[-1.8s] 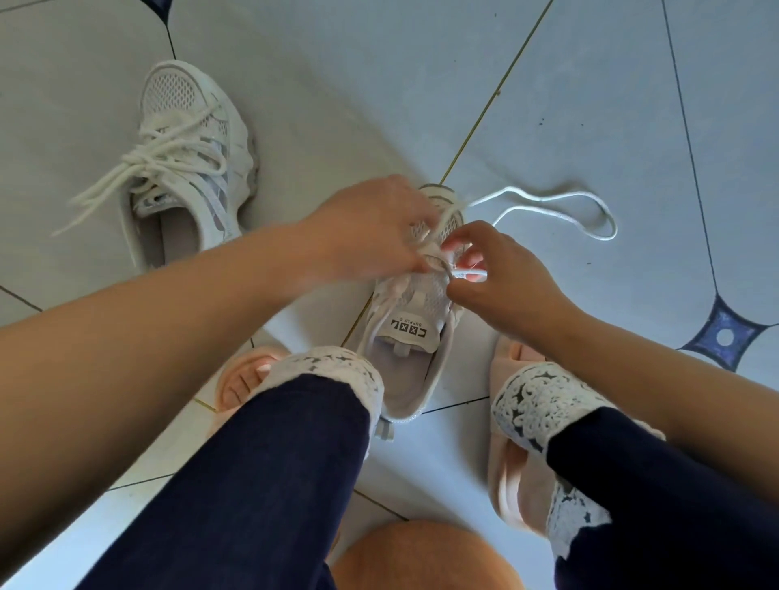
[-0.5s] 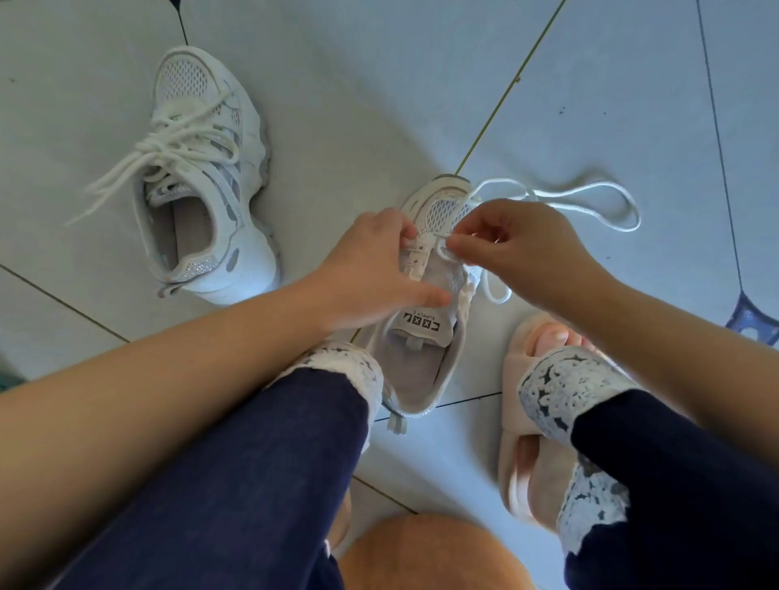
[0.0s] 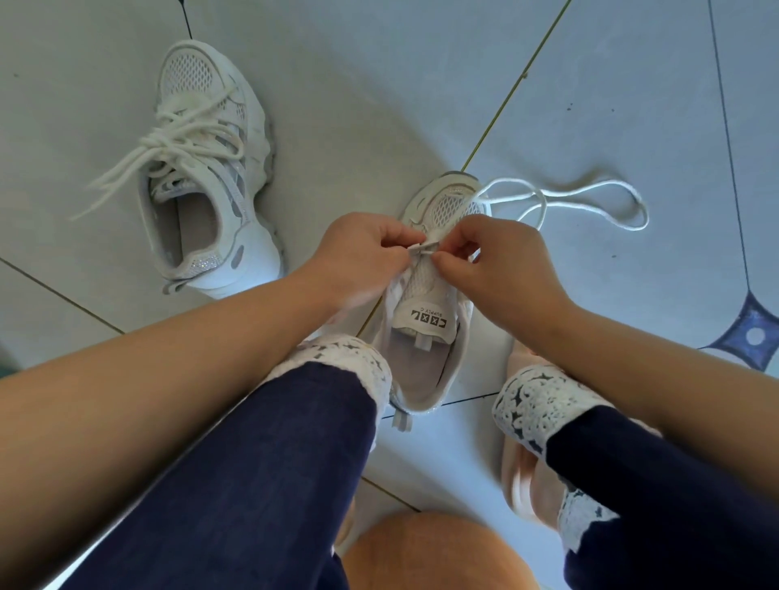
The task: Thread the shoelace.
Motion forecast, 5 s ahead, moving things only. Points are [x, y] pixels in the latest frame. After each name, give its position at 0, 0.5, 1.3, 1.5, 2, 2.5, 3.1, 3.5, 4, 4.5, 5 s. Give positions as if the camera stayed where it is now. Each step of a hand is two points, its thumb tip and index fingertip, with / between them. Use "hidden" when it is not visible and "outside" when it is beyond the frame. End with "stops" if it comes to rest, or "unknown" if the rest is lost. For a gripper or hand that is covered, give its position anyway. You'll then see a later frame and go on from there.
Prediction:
white shoelace: [536, 198] [537, 197] [531, 197] [528, 198] [530, 199] [530, 201] [524, 202] [520, 200] [464, 200] [470, 216] [398, 234]
left hand: [405, 256]/[429, 237] [420, 260]/[427, 235] [441, 265]/[417, 228] [428, 261]/[417, 225] [422, 247]/[422, 240] [416, 245]/[424, 241] [413, 252]/[422, 244] [406, 244]/[410, 244] [325, 174]/[334, 170] [421, 258]/[400, 224] [308, 154]/[301, 160]
right hand: [438, 252]/[440, 256] [438, 250]/[446, 258] [425, 253]/[427, 257] [428, 250]/[424, 255] [428, 254]/[429, 256] [434, 249]/[438, 258] [432, 247]/[443, 259] [416, 252]/[429, 261] [414, 248]/[410, 223] [427, 264]/[439, 201] [443, 265]/[460, 200]

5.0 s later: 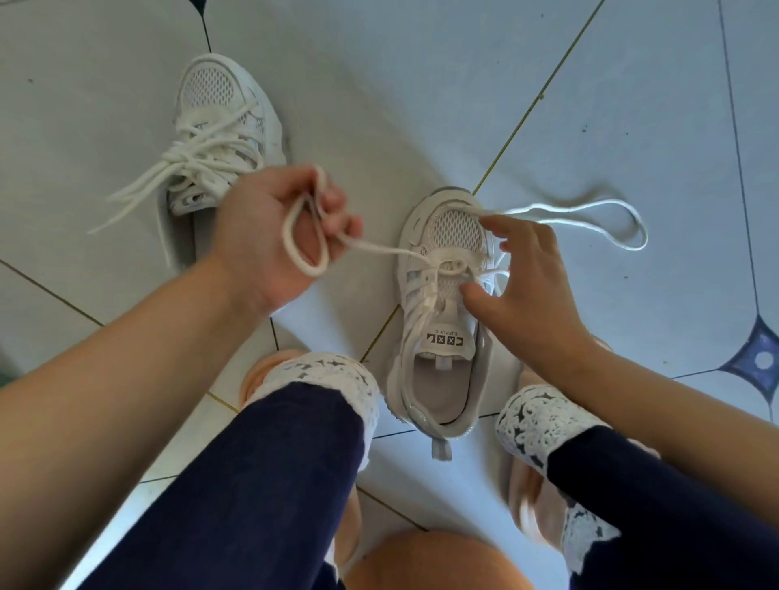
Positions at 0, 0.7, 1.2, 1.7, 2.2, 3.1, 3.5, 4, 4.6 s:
white shoelace: [420, 255] [427, 239] [429, 253] [409, 252] [449, 300] hidden hidden [558, 298] [434, 264]
left hand: [332, 173]/[327, 181] [397, 210]/[395, 229] [411, 171]/[392, 192] [311, 121]/[299, 141] [401, 67]/[376, 101] unknown
right hand: [460, 284]/[478, 219] [466, 279]/[480, 220] [472, 280]/[478, 221] [457, 273]/[474, 233] [691, 149]/[636, 157] unknown

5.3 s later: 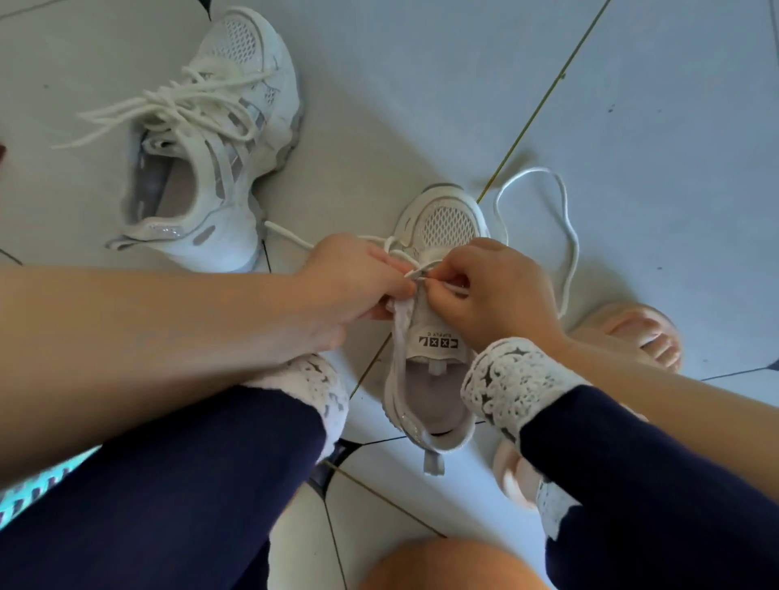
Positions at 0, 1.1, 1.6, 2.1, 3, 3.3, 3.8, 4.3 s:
white sneaker with COOL tongue label: [432, 322] [428, 337] [430, 337] [428, 318] [434, 318] [434, 319] [415, 314] [412, 319]
white shoelace: [420, 266] [392, 270] [390, 272] [343, 241] [360, 223] [387, 215] [363, 265] [362, 279]
left hand: [413, 298]/[421, 284] [408, 301]/[404, 296] [402, 285]/[409, 292] [287, 124]/[279, 123] [278, 228]/[273, 229] [448, 248]/[382, 261] [362, 263]/[358, 258] [279, 340]/[324, 280]
right hand: [417, 273]/[424, 277] [403, 294]/[420, 299] [405, 296]/[417, 280] [418, 297]/[409, 258] [434, 292]/[440, 242] [434, 289]/[442, 243] [438, 269]/[433, 232] [426, 272]/[433, 230]

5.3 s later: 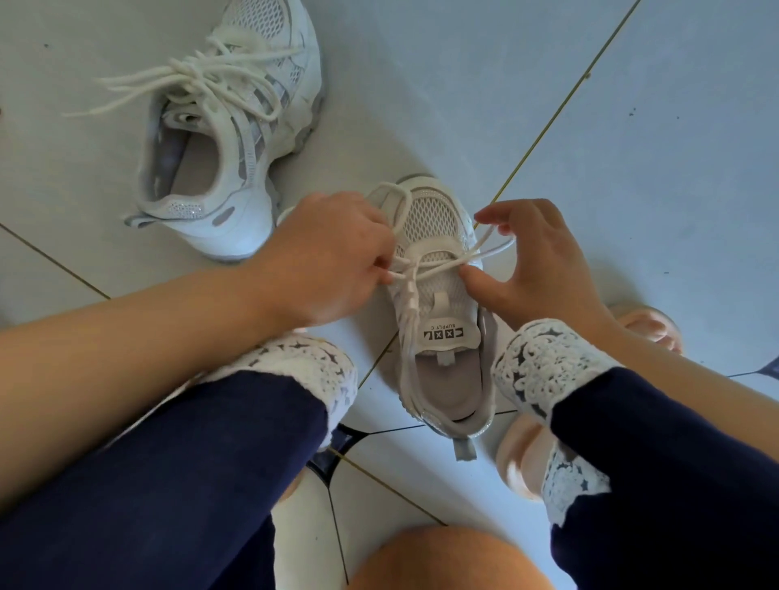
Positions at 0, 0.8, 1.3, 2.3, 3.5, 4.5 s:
white shoelace: [420, 268] [477, 263] [477, 254] [479, 258] [481, 252] [516, 246]
left hand: [386, 273]/[375, 270] [460, 260]/[446, 258] [466, 257]/[461, 261] [466, 260]/[465, 270] [458, 294]/[460, 253] [413, 278]/[403, 233]
right hand: [459, 266]/[473, 216] [466, 271]/[488, 279] [475, 266]/[470, 265] [485, 280]/[467, 269] [492, 260]/[501, 255] [658, 188]/[667, 179]

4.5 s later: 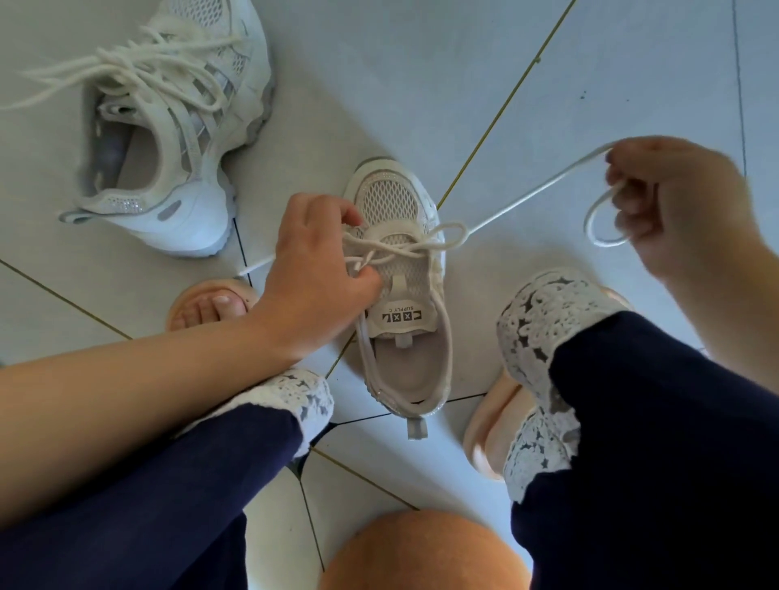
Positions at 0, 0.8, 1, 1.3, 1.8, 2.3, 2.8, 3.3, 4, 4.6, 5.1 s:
white sneaker with COOL tongue label: [399, 292] [398, 292] [397, 290] [393, 290] [383, 290] [379, 289] stops
white shoelace: [469, 231] [472, 222] [469, 218] [441, 225] [388, 242] [374, 246] [375, 247] [372, 251] [389, 245] [376, 254] [374, 251]
left hand: [367, 266]/[355, 222] [376, 262]/[353, 249] [378, 261]/[349, 249] [388, 261]/[363, 252] [366, 261]/[334, 252] [356, 287]/[354, 260] [361, 261]/[359, 253] [348, 267]/[346, 268] [348, 266]/[358, 262] [362, 274]/[369, 267] [363, 276]/[379, 259]
right hand: [600, 168]/[605, 158] [572, 156]/[576, 154] [573, 129]/[579, 128] [547, 173]/[538, 112] [439, 229]/[396, 204] [384, 249]/[369, 223] [389, 251]/[377, 230] [393, 263]/[384, 262] [407, 259]/[402, 256] [380, 269]/[376, 263] [379, 272]/[378, 268]

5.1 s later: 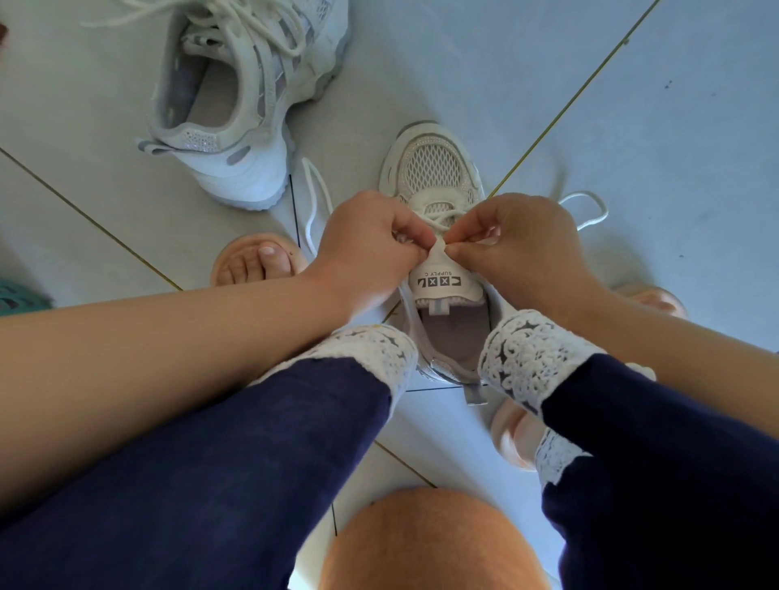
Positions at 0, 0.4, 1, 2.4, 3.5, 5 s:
white shoelace: [441, 220] [439, 223] [442, 229] [419, 200] [479, 218] [476, 226]
left hand: [424, 246]/[445, 229] [422, 246]/[430, 235] [423, 251]/[444, 235] [423, 126]/[430, 125] [428, 228]/[441, 208] [432, 221]/[437, 216]
right hand: [440, 243]/[444, 237] [438, 241]/[447, 245] [438, 249]/[446, 251] [445, 208]/[449, 221] [448, 198]/[440, 193] [442, 212]/[438, 208]

